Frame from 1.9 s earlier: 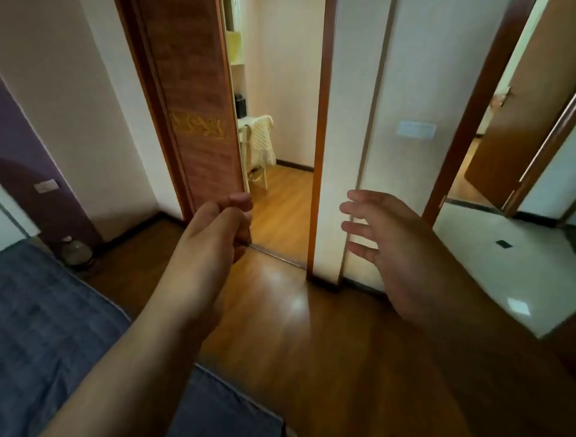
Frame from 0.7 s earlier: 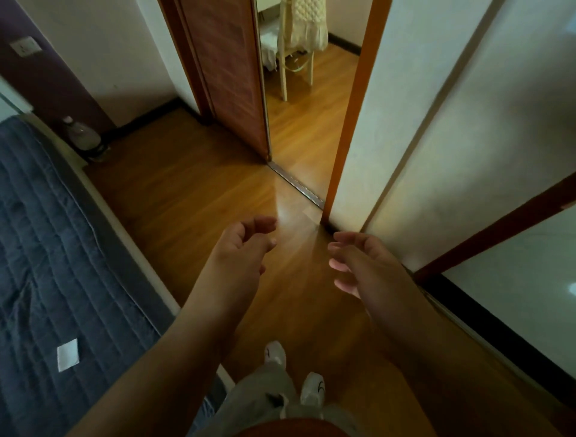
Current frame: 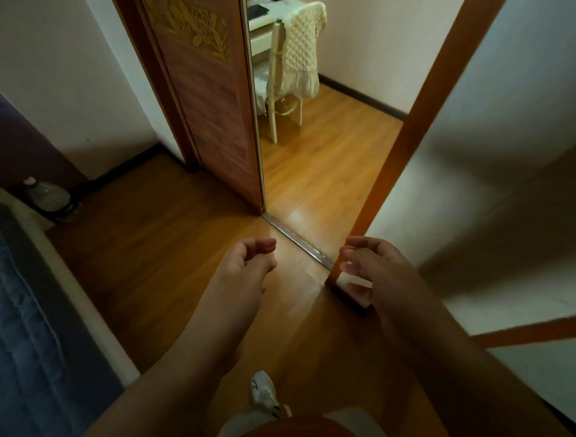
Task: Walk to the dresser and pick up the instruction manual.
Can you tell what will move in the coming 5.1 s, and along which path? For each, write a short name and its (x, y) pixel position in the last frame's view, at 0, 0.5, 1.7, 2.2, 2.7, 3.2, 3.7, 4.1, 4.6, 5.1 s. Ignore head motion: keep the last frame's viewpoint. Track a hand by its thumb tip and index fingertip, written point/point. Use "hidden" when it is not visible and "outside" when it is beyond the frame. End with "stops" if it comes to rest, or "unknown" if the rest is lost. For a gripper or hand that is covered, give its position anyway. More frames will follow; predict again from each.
left hand: (268, 252)/(276, 236) (281, 143)/(287, 128) (312, 41)/(319, 33) (307, 28)/(314, 20) outside outside outside outside outside (528, 2)/outside
right hand: (346, 248)/(345, 239) (330, 147)/(330, 142) (345, 55)/(344, 53) (343, 31)/(341, 31) outside (406, 6)/(407, 9) outside outside outside (540, 20)/(543, 25)

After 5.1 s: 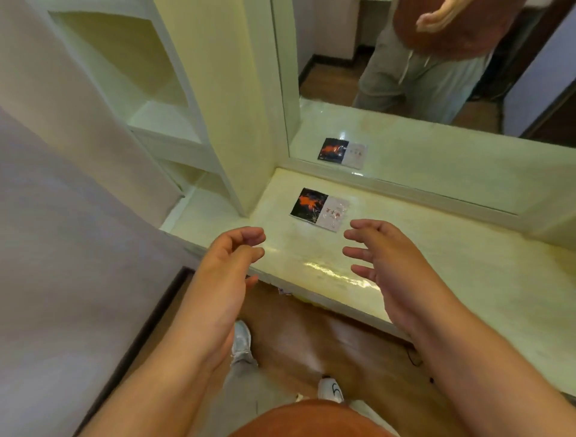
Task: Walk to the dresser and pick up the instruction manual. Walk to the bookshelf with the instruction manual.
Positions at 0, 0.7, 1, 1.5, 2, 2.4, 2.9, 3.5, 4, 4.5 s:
black, orange and white instruction manual packet: (320, 209) (320, 209) (320, 209) (320, 207) (321, 207) (324, 215) (328, 216) (314, 193) (353, 202) (341, 379)
left hand: (254, 247)/(263, 227) (245, 162)/(255, 152) (264, 174)/(273, 171) (296, 205)/(297, 204) (304, 208)/(301, 212) (302, 212)/(286, 207) (305, 204)/(303, 206) (311, 157)/(310, 166) (326, 164)/(331, 169) (337, 305)/(341, 315)
right hand: (354, 229)/(349, 221) (295, 186)/(296, 183) (309, 191)/(310, 191) (311, 219)/(325, 213) (311, 241)/(323, 221) (308, 250)/(319, 229) (310, 249)/(319, 234) (322, 184)/(322, 186) (355, 201)/(354, 207) (332, 393)/(324, 397)

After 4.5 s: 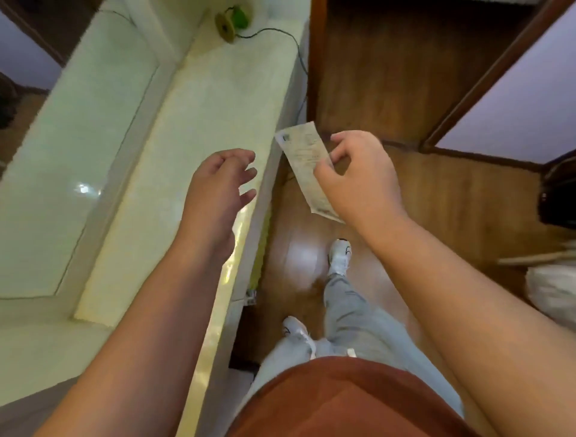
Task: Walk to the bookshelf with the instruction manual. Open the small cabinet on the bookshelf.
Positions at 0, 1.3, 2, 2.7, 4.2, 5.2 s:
black, orange and white instruction manual packet: (311, 171) outside outside outside hidden hidden
left hand: (244, 161)/(254, 156) outside outside outside unknown
right hand: (322, 159)/(327, 169) outside outside outside unknown

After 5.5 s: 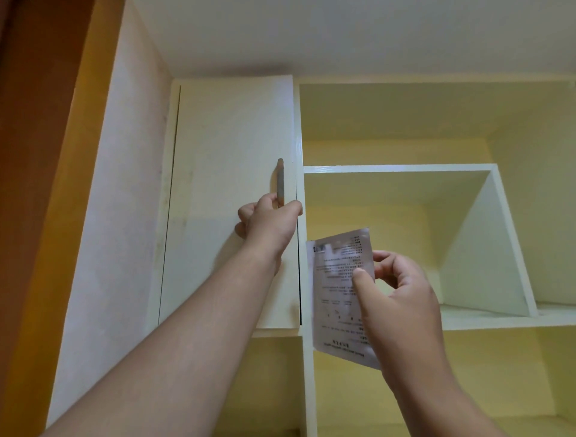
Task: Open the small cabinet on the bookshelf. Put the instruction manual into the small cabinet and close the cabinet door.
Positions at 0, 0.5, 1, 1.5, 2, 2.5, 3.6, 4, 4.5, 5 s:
black, orange and white instruction manual packet: (343, 296) (347, 299) (343, 304) (309, 307) (288, 322) (251, 319) (253, 310) (234, 274) (188, 278) (180, 285)
cream cabinet door with metal handle: (232, 198) (231, 192) (228, 190) (202, 174) (181, 173) (157, 181) (159, 192) stops
left hand: (295, 206)/(287, 195) (309, 209)/(284, 206) (286, 208)/(271, 196) (233, 179)/(205, 180) (194, 176)/(146, 139) (140, 202)/(151, 136) (247, 307)/(252, 308) (213, 333)/(224, 317) (165, 356)/(166, 345) (157, 367)/(149, 343)
right hand: (360, 270)/(363, 286) (365, 275)/(368, 289) (360, 279)/(364, 293) (332, 280)/(337, 295) (315, 295)/(320, 309) (282, 284)/(282, 291) (267, 326)/(262, 310) (246, 279)/(247, 287) (203, 294)/(206, 291) (187, 317)/(180, 295)

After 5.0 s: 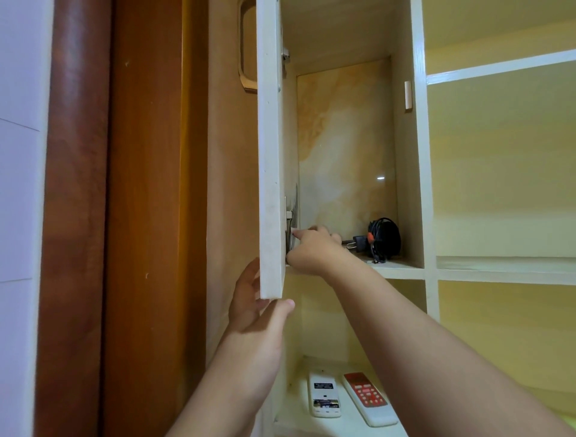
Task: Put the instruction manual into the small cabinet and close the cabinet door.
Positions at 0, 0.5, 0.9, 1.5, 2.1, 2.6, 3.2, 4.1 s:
black, orange and white instruction manual packet: (293, 221) (310, 247) (327, 248) (327, 248) hidden hidden hidden hidden
cream cabinet door with metal handle: (271, 122) (271, 122) (273, 120) (313, 117) (330, 120) (333, 122) (343, 120) (341, 123)
left hand: (286, 293)/(273, 272) (295, 288)/(276, 248) (301, 287)/(284, 254) (324, 293)/(314, 228) (340, 299)/(332, 230) (329, 274)/(300, 218) (336, 272)/(312, 224) (345, 273)/(319, 225)
right hand: (299, 253)/(287, 234) (326, 226)/(327, 190) (349, 236)/(345, 209) (429, 223)/(429, 184) (405, 250)/(422, 213) (399, 256)/(386, 218) (420, 248)/(407, 222) (425, 241)/(411, 221)

